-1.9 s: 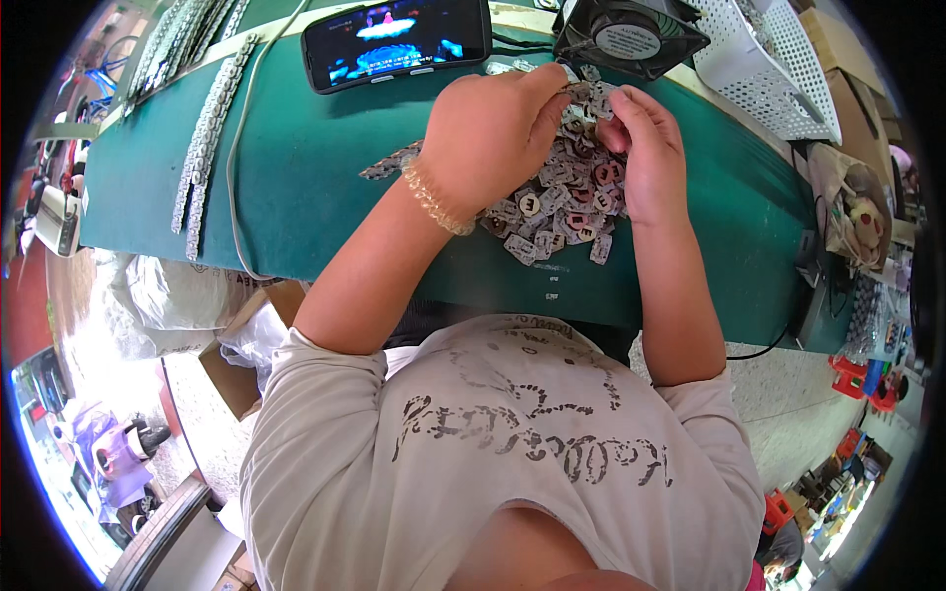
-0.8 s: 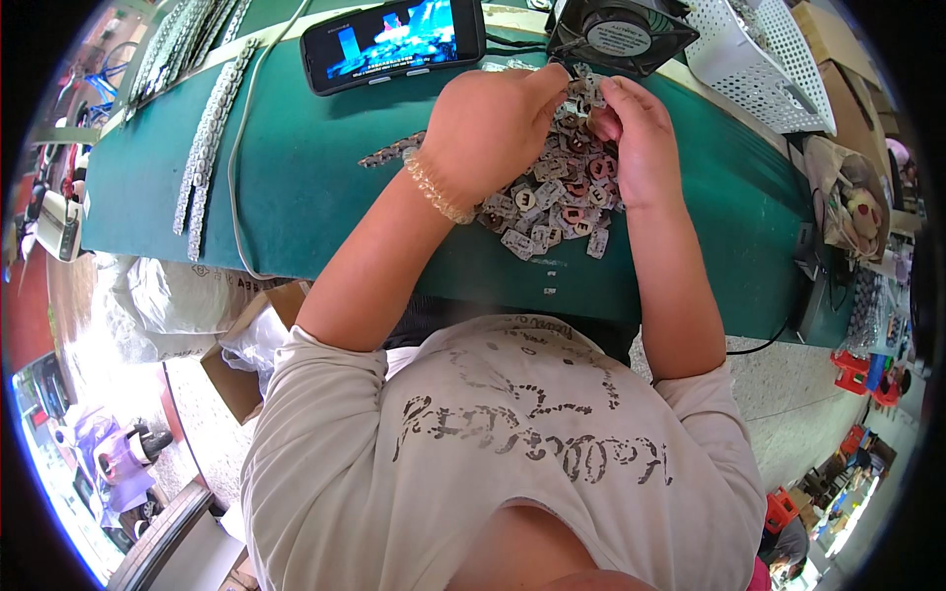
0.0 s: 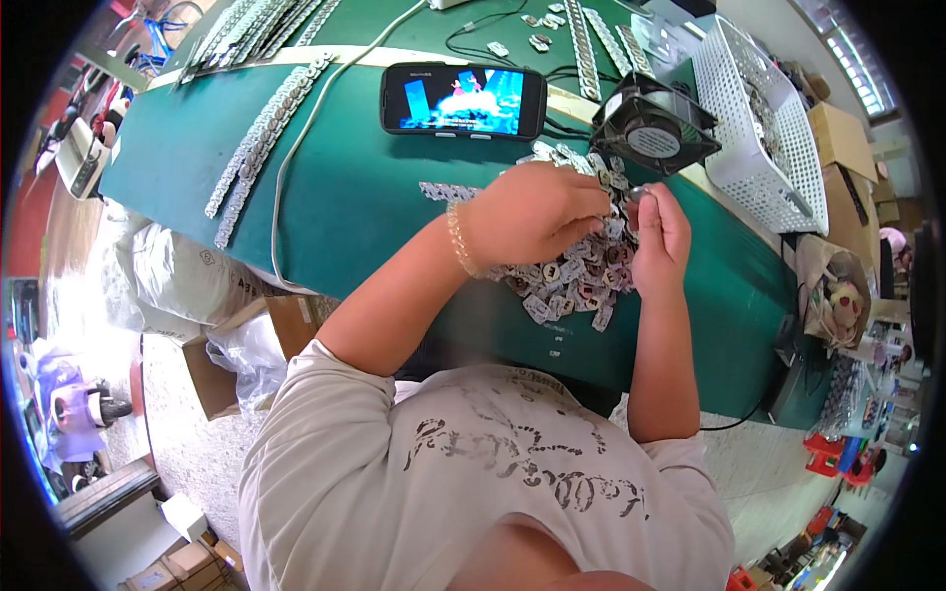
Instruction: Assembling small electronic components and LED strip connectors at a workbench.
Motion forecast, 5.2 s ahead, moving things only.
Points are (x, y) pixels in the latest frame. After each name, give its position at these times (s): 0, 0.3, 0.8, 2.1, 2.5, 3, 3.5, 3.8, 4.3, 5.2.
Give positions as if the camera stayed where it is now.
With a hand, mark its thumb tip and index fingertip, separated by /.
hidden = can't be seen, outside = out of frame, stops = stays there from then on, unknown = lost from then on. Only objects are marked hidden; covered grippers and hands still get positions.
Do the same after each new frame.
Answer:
strip of small white circuit boards: (621, 204) (620, 200) (607, 205) (615, 187) (616, 189) (619, 190) (619, 187) (624, 191) (640, 208) (626, 206)
left hand: (591, 227)/(598, 214) (585, 221)/(596, 206) (583, 217)/(586, 209) (596, 198)/(596, 188) (597, 199)/(594, 187) (603, 199)/(596, 190) (601, 197)/(600, 184) (601, 195)/(600, 187) (628, 215)/(627, 204) (612, 211)/(603, 200)
right hand: (637, 196)/(626, 199) (625, 216)/(625, 214) (607, 226)/(608, 217) (634, 177)/(620, 196) (633, 182)/(615, 179) (638, 182)/(619, 178) (634, 182)/(619, 176) (649, 182)/(636, 190) (640, 199)/(626, 188) (638, 202)/(631, 204)

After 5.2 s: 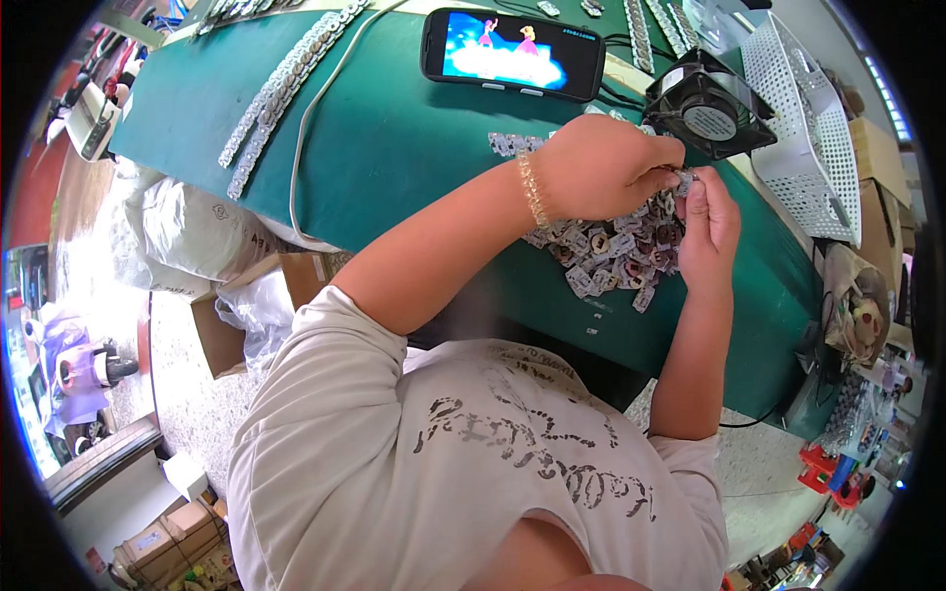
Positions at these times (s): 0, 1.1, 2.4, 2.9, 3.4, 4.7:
strip of small white circuit boards: (680, 180) (676, 193) (669, 155) (664, 151) (677, 154) (674, 170)
left hand: (668, 183)/(657, 170) (666, 195)/(661, 183) (657, 146)/(657, 131) (653, 148)/(656, 129) (664, 155)/(667, 137) (665, 170)/(671, 159)
right hand: (692, 178)/(683, 180) (701, 184)/(687, 208) (689, 147)/(675, 162) (678, 147)/(664, 163) (702, 146)/(684, 151) (689, 162)/(668, 156)

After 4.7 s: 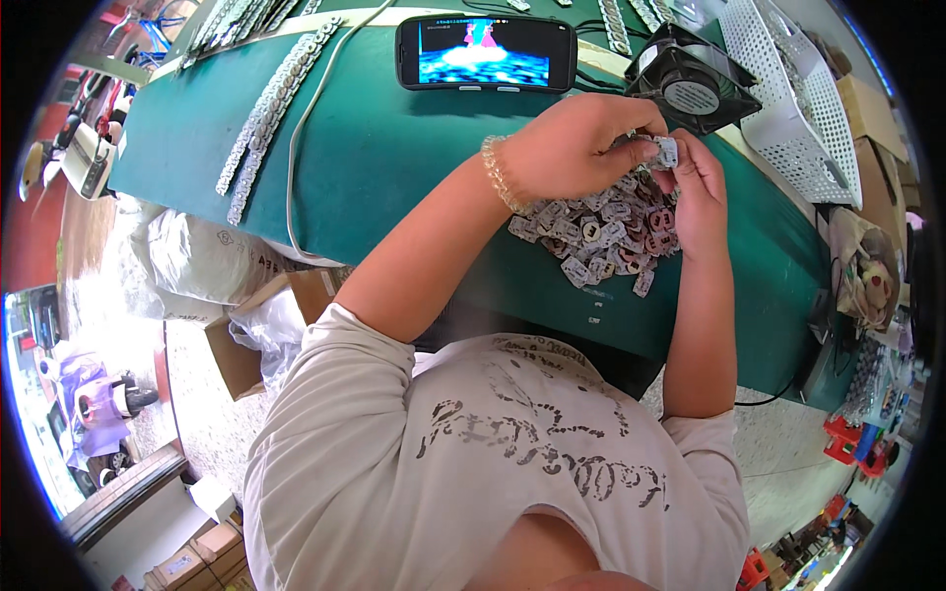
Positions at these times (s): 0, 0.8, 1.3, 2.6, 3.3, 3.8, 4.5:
left hand: (649, 150)/(654, 139) (639, 158)/(647, 145) (647, 166)/(640, 151) (637, 137)/(642, 123) stops
right hand: (674, 139)/(653, 136) (672, 153)/(670, 160) (669, 156)/(669, 166) (668, 139)/(653, 141) (674, 130)/(659, 141) stops

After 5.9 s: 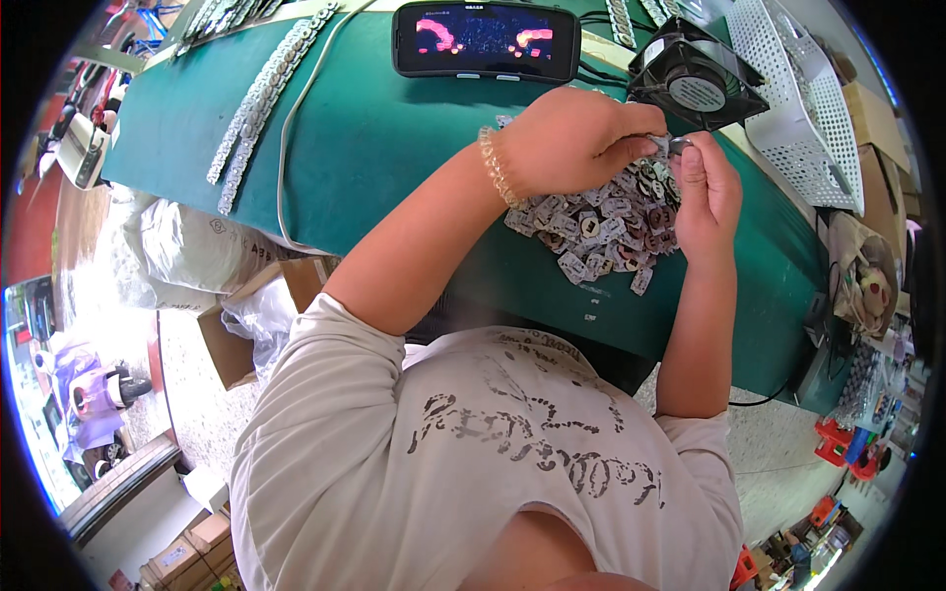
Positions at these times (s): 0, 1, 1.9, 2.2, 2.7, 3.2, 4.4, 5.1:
strip of small white circuit boards: (664, 145) (663, 151) (661, 167) (661, 138) (655, 130) (658, 130) (660, 128) (655, 147)
left hand: (646, 150)/(650, 137) (646, 156)/(648, 140) (653, 173)/(654, 162) (639, 146)/(646, 134) (640, 136)/(637, 127) (644, 135)/(639, 123) (645, 133)/(645, 118) (652, 155)/(653, 137)
right hand: (683, 141)/(677, 151) (672, 149)/(672, 162) (677, 155)/(670, 179) (686, 131)/(678, 156) (678, 125)/(670, 146) (675, 126)/(662, 140) (675, 118)/(671, 147) (674, 134)/(659, 152)

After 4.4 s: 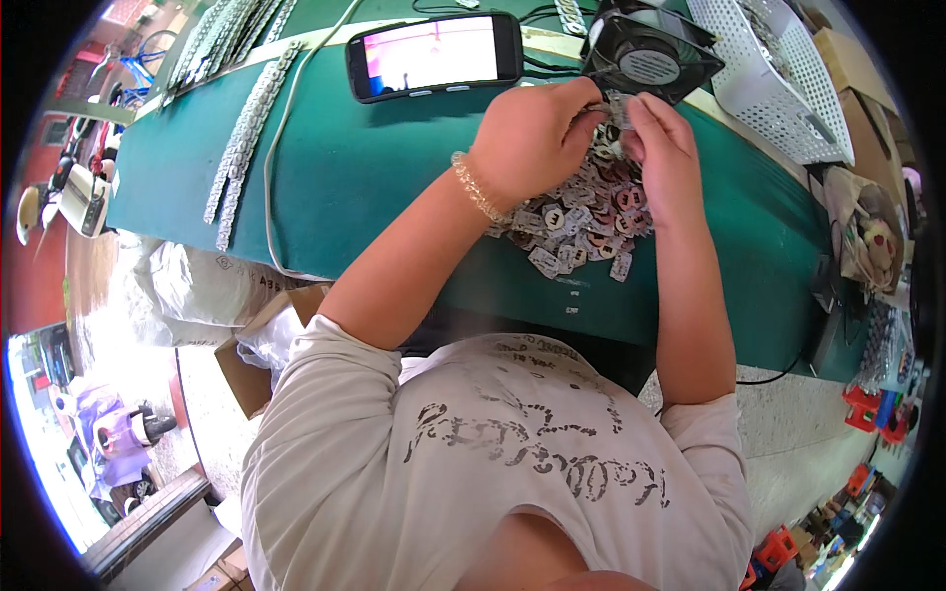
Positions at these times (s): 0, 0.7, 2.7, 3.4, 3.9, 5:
strip of small white circuit boards: (613, 109) (608, 129) (616, 145) (614, 118) (608, 113) (615, 116)
left hand: (597, 118)/(594, 102) (603, 138)/(602, 119) (601, 157)/(594, 140) (588, 133)/(582, 117) (584, 126)/(585, 118) (591, 125)/(584, 119)
right hand: (628, 97)/(629, 127) (627, 112)/(617, 134) (633, 134)/(626, 146) (633, 118)/(627, 127) (625, 109)/(620, 130) (625, 107)/(621, 131)

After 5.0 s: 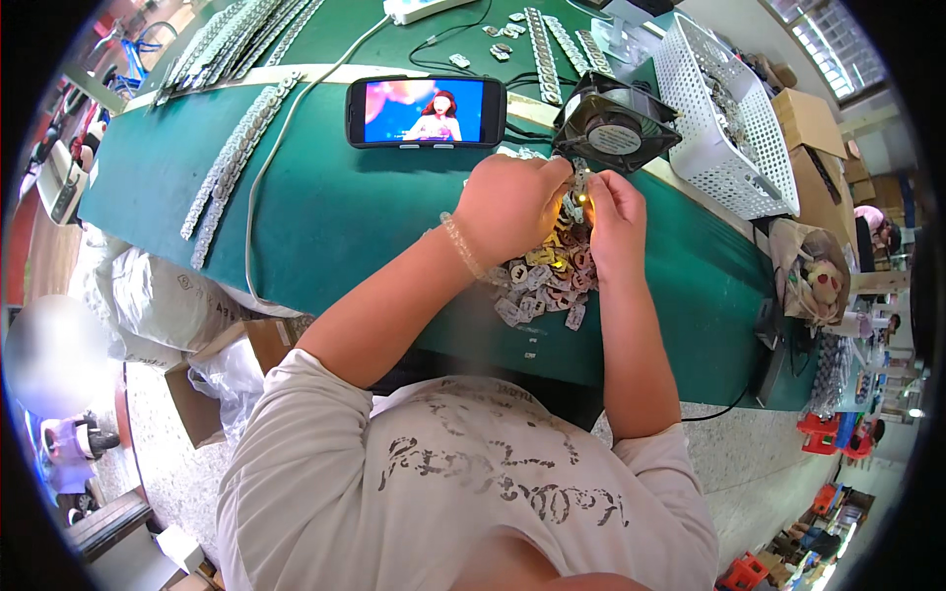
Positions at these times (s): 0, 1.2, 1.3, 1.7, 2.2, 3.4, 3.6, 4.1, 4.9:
strip of small white circuit boards: (579, 182) (580, 181) (576, 191) (566, 207) (580, 188) (572, 206) (574, 210) (578, 181) (577, 179)
left hand: (558, 189)/(552, 183) (555, 194)/(562, 185) (556, 206)/(564, 196) (559, 215)/(565, 199) (555, 206)/(564, 188) (571, 214)/(567, 206) (568, 218)/(562, 215) (558, 191)/(561, 176) (558, 185)/(557, 177)
right hand: (589, 174)/(583, 195) (600, 173)/(598, 190) (587, 186)/(585, 200) (585, 185)/(582, 198) (596, 187)/(591, 193) (590, 193)/(584, 210) (593, 192)/(585, 214) (593, 174)/(592, 200) (592, 172)/(588, 198)

